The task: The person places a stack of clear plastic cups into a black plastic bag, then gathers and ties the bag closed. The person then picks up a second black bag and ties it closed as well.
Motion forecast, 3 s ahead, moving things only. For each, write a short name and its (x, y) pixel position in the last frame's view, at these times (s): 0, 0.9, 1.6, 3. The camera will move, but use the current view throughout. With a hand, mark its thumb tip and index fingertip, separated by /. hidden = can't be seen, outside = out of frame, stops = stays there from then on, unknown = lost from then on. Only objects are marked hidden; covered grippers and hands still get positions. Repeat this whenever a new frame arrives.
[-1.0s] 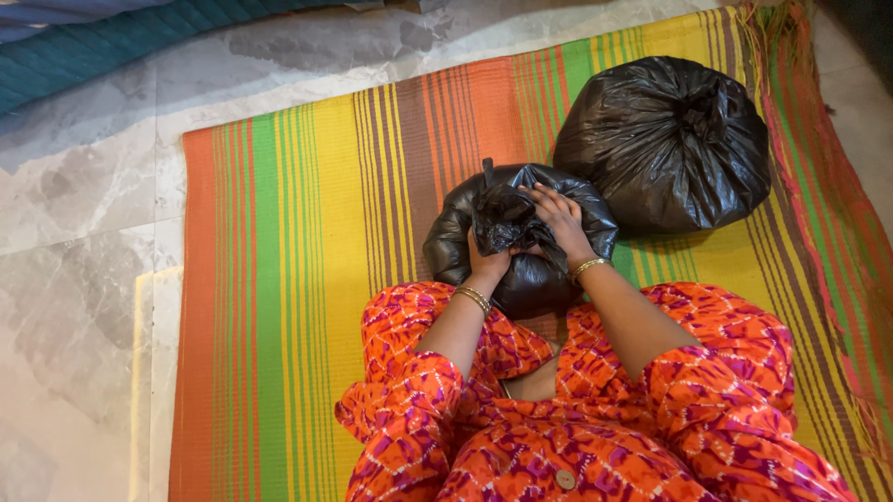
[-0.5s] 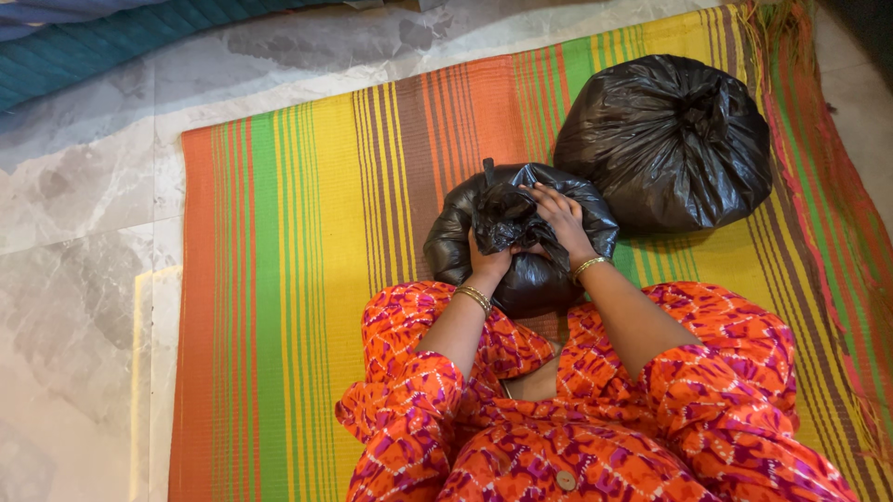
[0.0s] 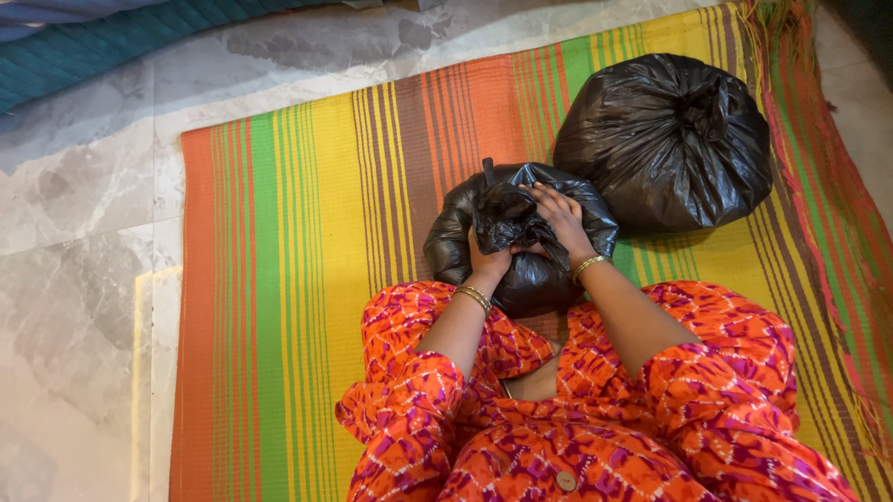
small black plastic bag: (519, 240) (519, 238) (512, 218) (500, 229)
left hand: (513, 229)/(507, 221) (513, 228)/(511, 223) (523, 227)/(494, 190) (434, 167)/(472, 182)
right hand: (524, 243)/(524, 192) (524, 244)/(527, 202) (520, 221)/(520, 168) (538, 195)/(536, 197)

